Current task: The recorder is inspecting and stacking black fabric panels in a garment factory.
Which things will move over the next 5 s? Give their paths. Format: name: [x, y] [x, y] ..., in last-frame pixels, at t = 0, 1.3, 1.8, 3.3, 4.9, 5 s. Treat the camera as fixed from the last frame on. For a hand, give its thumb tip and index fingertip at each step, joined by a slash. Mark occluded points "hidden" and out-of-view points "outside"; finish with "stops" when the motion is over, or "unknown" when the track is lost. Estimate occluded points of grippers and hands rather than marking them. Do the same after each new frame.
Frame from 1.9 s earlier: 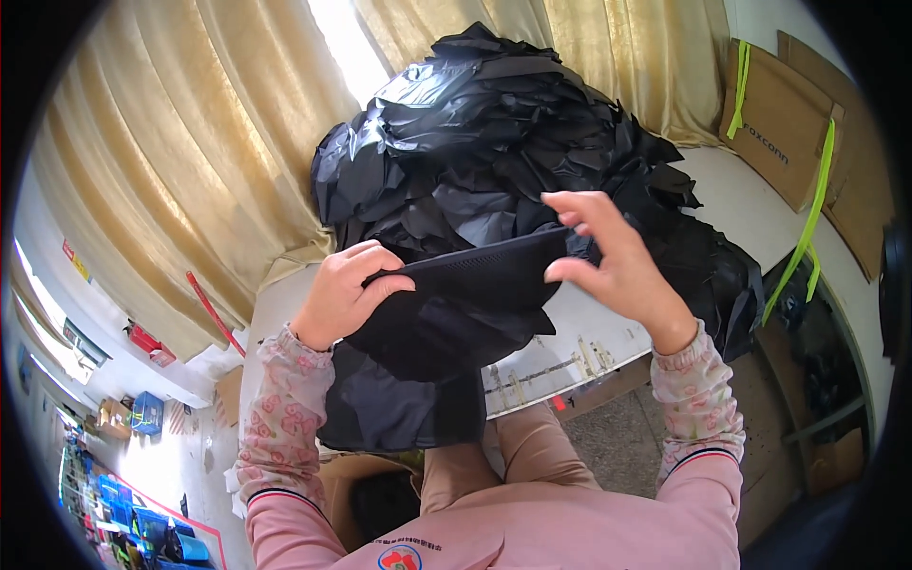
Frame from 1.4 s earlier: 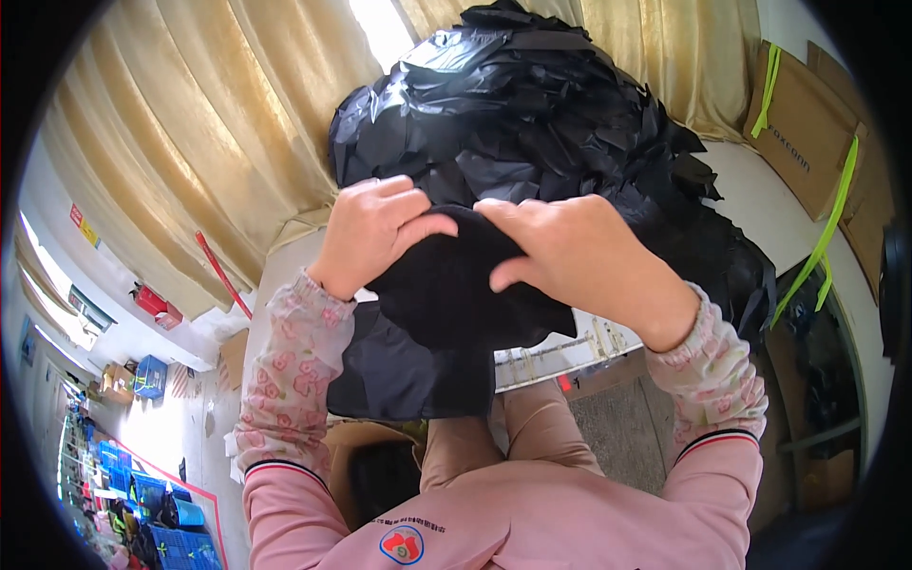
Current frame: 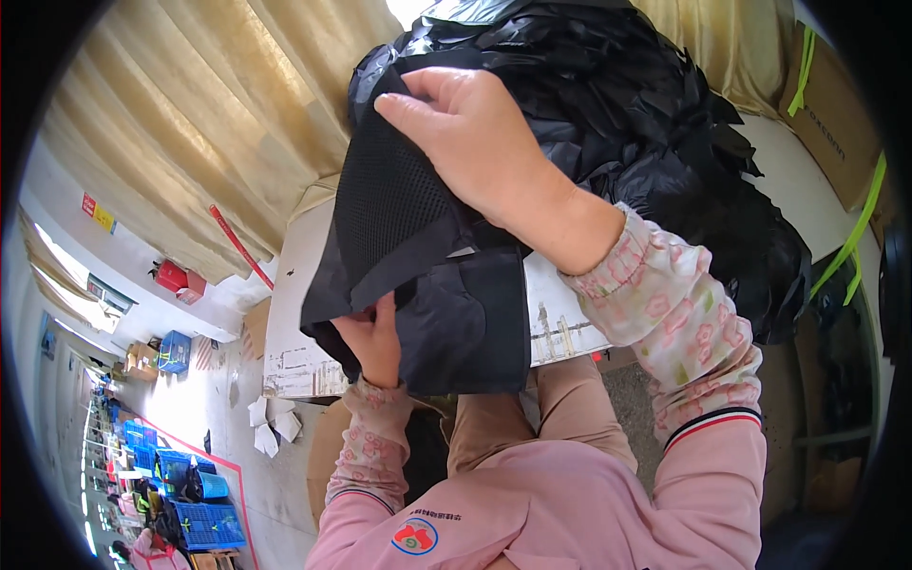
black fabric panel with mesh ends: [392, 221] [465, 200] [439, 234] [442, 317] stops
black fabric panel with mesh ends: hidden hidden hidden [686, 219] [620, 354] [621, 353]
left hand: [383, 288]/[340, 278] [394, 350]/[397, 351] [397, 308]/[420, 297] [494, 394]/[505, 354] [585, 299]/[593, 288] [577, 341]/[582, 318]
right hand: [382, 112]/[384, 112] [463, 84]/[450, 85] [450, 109]/[428, 110] [652, 249]/[655, 254] [690, 282]/[692, 272] [700, 270]/[707, 260]

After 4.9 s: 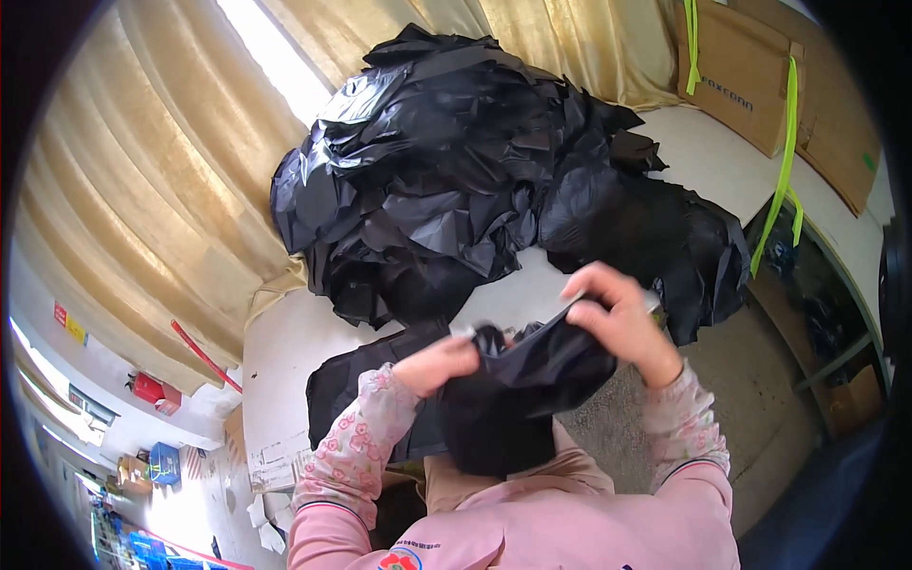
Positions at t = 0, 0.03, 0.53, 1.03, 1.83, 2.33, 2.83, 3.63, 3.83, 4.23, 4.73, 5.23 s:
black fabric panel with mesh ends: [520, 392] [520, 391] [494, 379] [470, 349] [449, 356] [472, 292] [458, 305] [394, 375] [361, 375] [373, 397] [379, 392] [379, 392]
left hand: [475, 353]/[490, 340] [478, 391]/[490, 368] [448, 372]/[464, 340] [408, 320]/[426, 309] [412, 322]/[407, 286] [431, 403]/[468, 385] [482, 354]/[507, 344] [270, 377]/[277, 367] [255, 382]/[256, 377] [449, 445]/[439, 405] [454, 460]/[455, 412] [458, 452]/[441, 404]
right hand: [564, 310]/[565, 300] [569, 295]/[575, 284] [552, 261]/[554, 255] [509, 330]/[508, 303] [517, 339]/[516, 319] [554, 185]/[543, 181] [534, 232]/[530, 227] [508, 321]/[502, 294] [455, 355]/[459, 325] [447, 386]/[460, 369] [448, 297]/[450, 308] [669, 262]/[698, 253]

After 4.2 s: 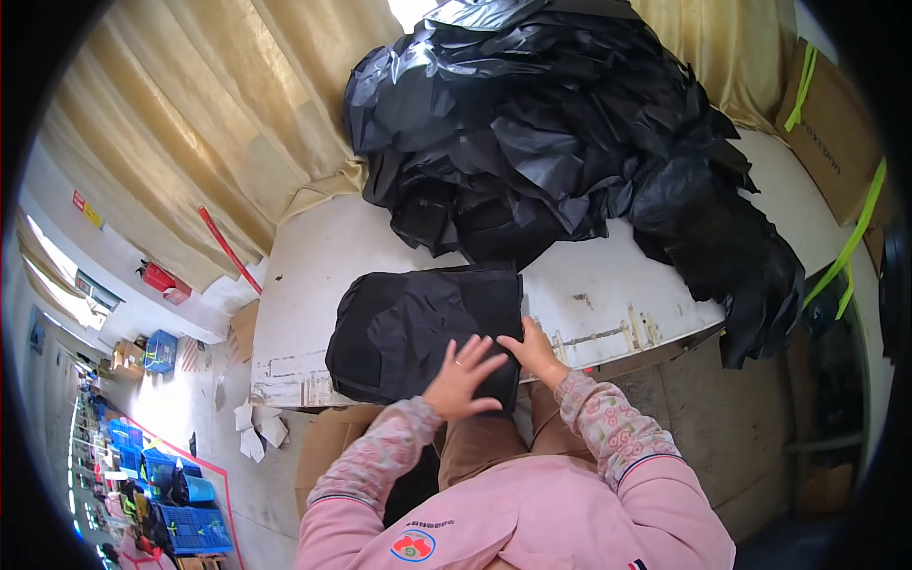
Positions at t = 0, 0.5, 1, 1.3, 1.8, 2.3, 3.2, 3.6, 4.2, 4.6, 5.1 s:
black fabric panel with mesh ends: hidden hidden [725, 245] [725, 245] [725, 245] [731, 244] [666, 271] [612, 277] [667, 375] [610, 341] [603, 321]
right hand: [502, 338]/[518, 323] [534, 244]/[531, 256] [743, 286]/[769, 288] [745, 256]/[758, 258] [742, 251]/[756, 251] [734, 269]/[735, 267] [661, 317]/[688, 283] [604, 320]/[608, 303] [667, 233]/[661, 233] [681, 255]/[684, 236] [606, 312]/[615, 287]

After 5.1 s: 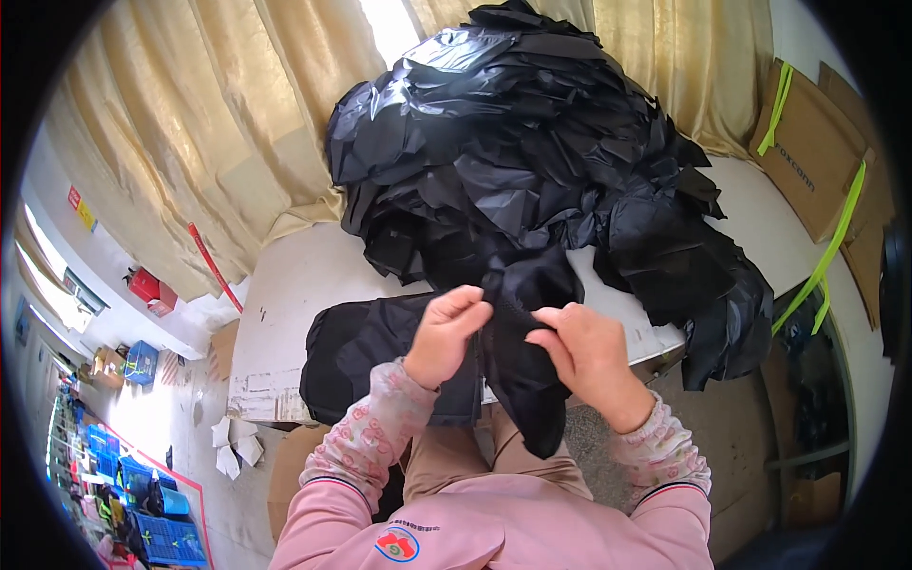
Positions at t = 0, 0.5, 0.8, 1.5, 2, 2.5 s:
black fabric panel with mesh ends: [527, 342] [500, 350] [566, 307] [530, 352] [504, 354] [423, 311]
left hand: [472, 307]/[477, 296] [426, 272]/[437, 263] [438, 341]/[458, 328] [501, 344]/[535, 345] [399, 354]/[438, 345] [260, 306]/[268, 289]
right hand: [540, 335]/[547, 312] [556, 338]/[567, 321] [631, 226]/[628, 223] [561, 309]/[573, 303] [594, 286]/[605, 282] [578, 303]/[575, 240]

